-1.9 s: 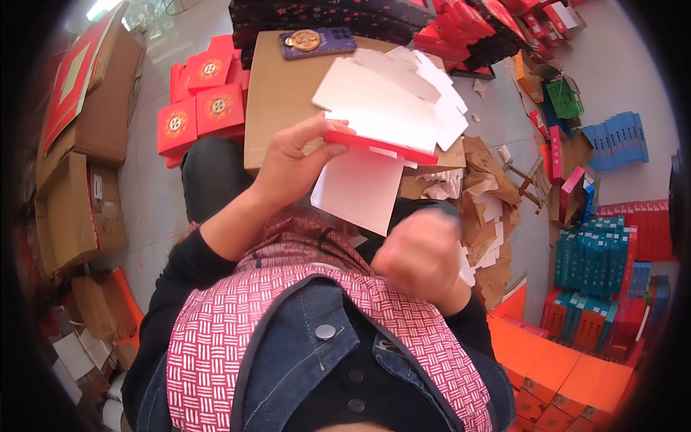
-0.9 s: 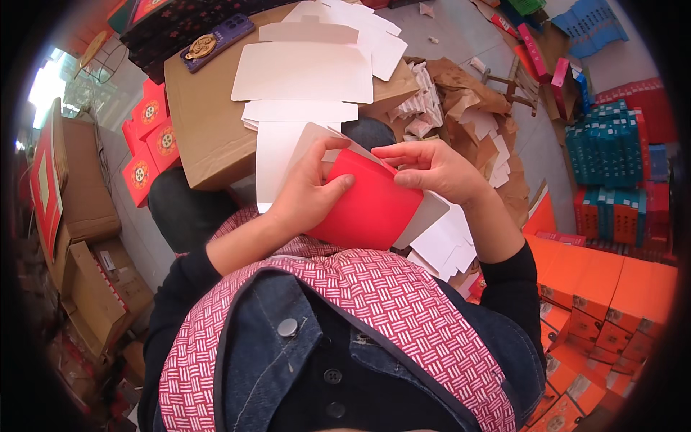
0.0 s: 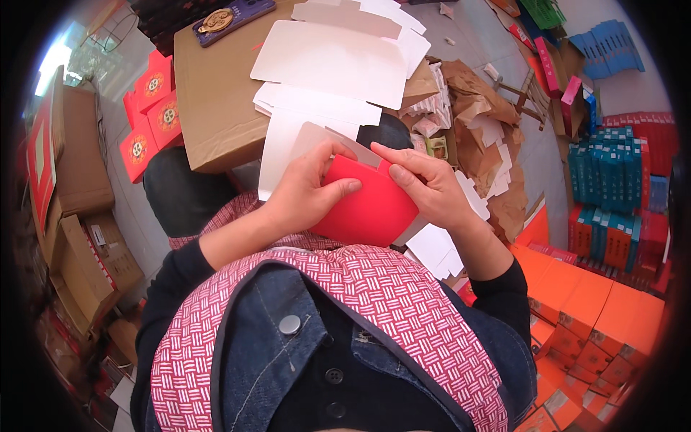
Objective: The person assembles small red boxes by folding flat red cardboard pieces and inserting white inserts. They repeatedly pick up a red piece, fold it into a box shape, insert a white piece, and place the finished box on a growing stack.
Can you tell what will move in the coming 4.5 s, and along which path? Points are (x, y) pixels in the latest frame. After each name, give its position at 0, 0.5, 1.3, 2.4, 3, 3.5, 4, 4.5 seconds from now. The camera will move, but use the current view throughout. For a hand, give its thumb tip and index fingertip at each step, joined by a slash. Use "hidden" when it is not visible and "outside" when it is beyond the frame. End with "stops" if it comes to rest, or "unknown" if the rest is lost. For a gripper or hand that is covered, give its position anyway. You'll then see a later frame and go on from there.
left hand: (355, 182)/(351, 161) (362, 175)/(363, 172) (360, 164)/(364, 167) (356, 162)/(362, 166) (354, 160)/(359, 163) (361, 173)/(365, 173) (356, 172)/(356, 158) (352, 176)/(351, 162)
right hand: (393, 171)/(376, 149) (395, 174)/(379, 152) (400, 190)/(382, 163) (408, 192)/(385, 165) (403, 187)/(383, 160) (406, 183)/(386, 159) (413, 175)/(393, 150) (390, 178)/(377, 156)

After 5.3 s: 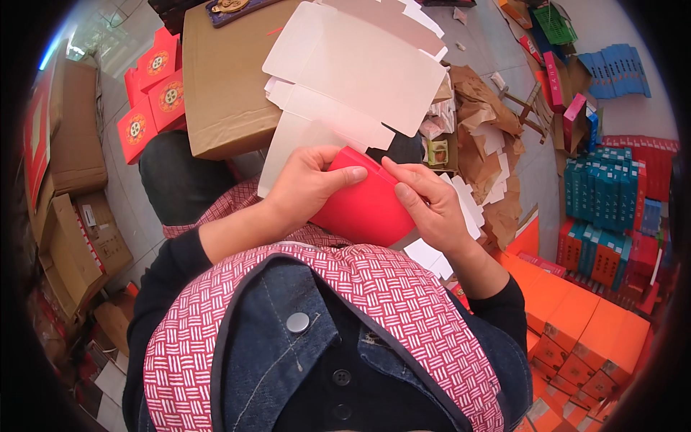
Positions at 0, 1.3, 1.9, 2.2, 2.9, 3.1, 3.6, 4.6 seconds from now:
small red cardboard box: (364, 200) (362, 195) (360, 198) (382, 196) (369, 180) (372, 180) (378, 191) (378, 191)
left hand: (362, 170)/(366, 167) (357, 160)/(362, 159) (358, 163)/(362, 165) (382, 167)/(378, 136) (350, 121)/(367, 117) (358, 129)/(369, 126) (367, 154)/(377, 151) (363, 157)/(369, 138)
right hand: (399, 187)/(386, 164) (407, 189)/(388, 161) (402, 203)/(384, 175) (402, 191)/(397, 124) (427, 157)/(417, 151) (426, 161)/(436, 153) (399, 171)/(388, 152) (410, 145)/(397, 132)

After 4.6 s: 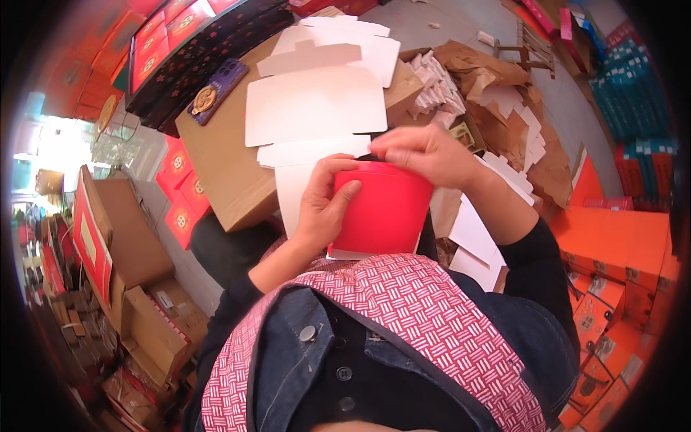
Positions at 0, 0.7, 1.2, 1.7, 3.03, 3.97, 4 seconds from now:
small red cardboard box: (380, 208) (387, 210) (377, 205) (347, 178) (224, 183) (248, 169) (243, 169)
white wrapped packet: hidden hidden hidden hidden (391, 119) (221, 145) (210, 171)
left hand: (357, 184)/(355, 165) (392, 172)/(388, 168) (360, 176)/(356, 142) (304, 148)/(301, 147) (194, 183)/(217, 170) (200, 177)/(234, 167) (198, 179)/(232, 168)
right hand: (390, 156)/(375, 149) (409, 166)/(403, 158) (420, 192)/(420, 162) (385, 172)/(393, 123) (384, 121)/(391, 123) (234, 139)/(209, 146) (220, 149)/(200, 156)

